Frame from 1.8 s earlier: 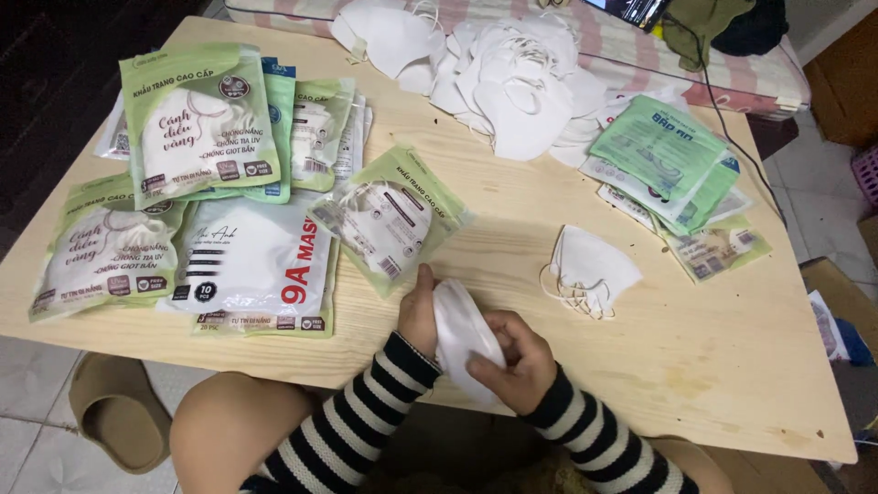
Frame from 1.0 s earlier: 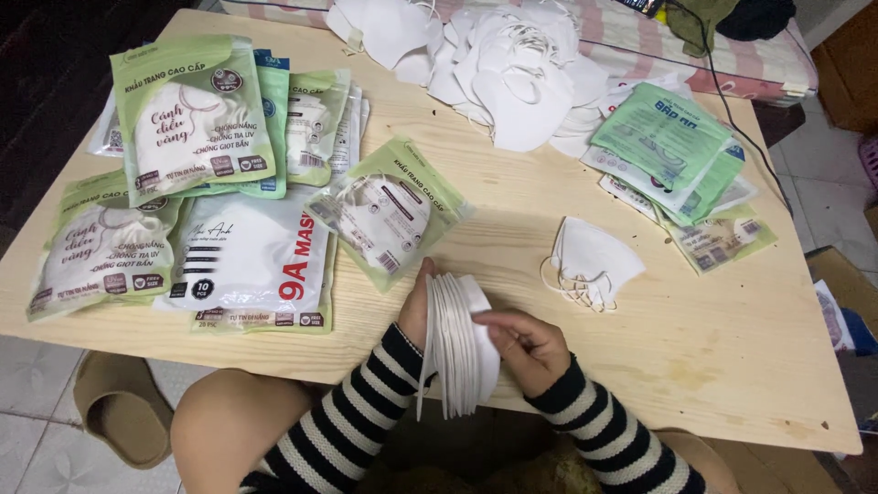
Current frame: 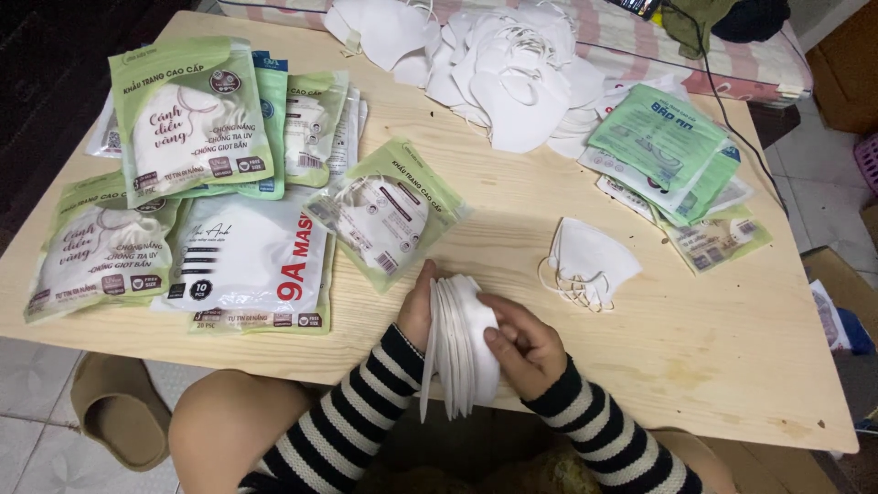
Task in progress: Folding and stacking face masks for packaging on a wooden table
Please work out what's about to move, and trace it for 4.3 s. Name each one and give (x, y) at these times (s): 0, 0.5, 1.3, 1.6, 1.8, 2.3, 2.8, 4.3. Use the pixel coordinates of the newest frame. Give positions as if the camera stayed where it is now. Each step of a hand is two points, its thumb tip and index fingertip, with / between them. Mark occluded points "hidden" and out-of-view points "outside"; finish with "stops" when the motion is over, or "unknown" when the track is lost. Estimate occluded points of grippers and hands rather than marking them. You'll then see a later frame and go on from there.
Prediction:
left hand: (429, 258)/(460, 278) (430, 259)/(458, 277) (433, 260)/(457, 285) (433, 260)/(462, 283) (433, 260)/(457, 285) (434, 260)/(454, 284) (433, 259)/(460, 281) (454, 269)/(463, 293)
right hand: (487, 335)/(479, 301) (479, 343)/(476, 314) (485, 336)/(477, 301) (474, 350)/(470, 318) (482, 341)/(479, 308) (469, 354)/(469, 320) (482, 341)/(475, 311) (485, 347)/(488, 282)

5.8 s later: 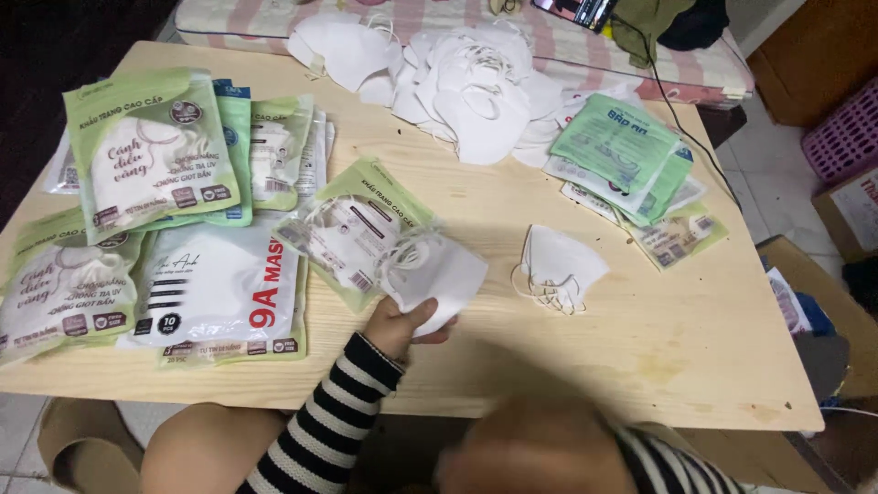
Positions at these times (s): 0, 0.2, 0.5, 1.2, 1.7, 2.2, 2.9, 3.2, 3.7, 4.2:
thick stack of white folded masks: (434, 277) (431, 277) (429, 274) (427, 276) (432, 276) (368, 250) (591, 267) (636, 250) (526, 291) (520, 289)
mint green Bao An mask bag: (616, 144) (616, 144) (616, 144) (616, 144) (611, 136) (506, 288) (504, 314) (500, 301) (452, 303) (430, 293)
left hand: (436, 303)/(438, 290) (436, 299)/(437, 293) (434, 299)/(432, 295) (433, 295)/(433, 301) (432, 302)/(436, 293) (392, 263)/(403, 288) (540, 309)/(520, 273) (557, 328)/(545, 284) (498, 300)/(489, 282) (485, 295)/(475, 264)

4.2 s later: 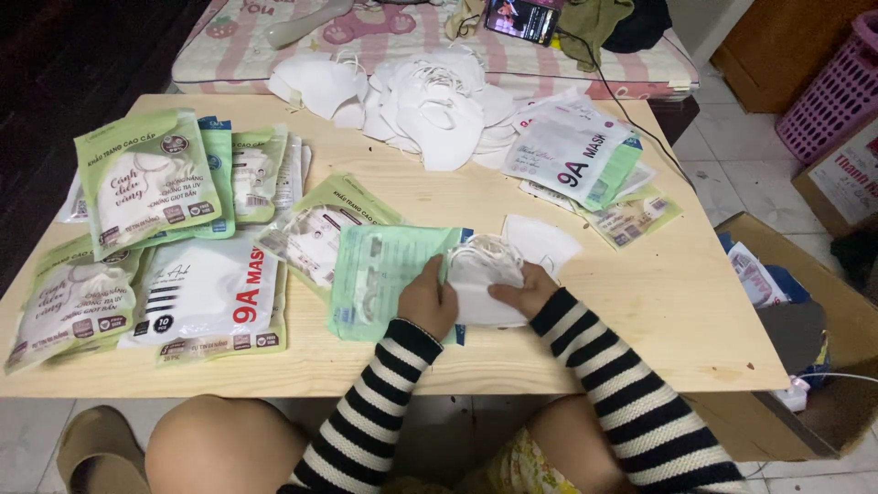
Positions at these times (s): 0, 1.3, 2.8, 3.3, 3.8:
thick stack of white folded masks: (486, 280) (455, 313) hidden hidden hidden
mint green Bao An mask bag: (394, 283) (479, 314) (216, 287) stops
small bunch of white folded masks: (540, 244) (540, 244) (517, 244) (522, 234) hidden
left hand: (447, 284)/(439, 258) (441, 304)/(397, 257) (378, 339)/(373, 277) (421, 285)/(422, 273) (406, 279)/(412, 270)
right hand: (493, 284)/(491, 274) (483, 302)/(478, 292) (504, 281)/(525, 238) (535, 244)/(528, 224) (464, 207)/(459, 177)

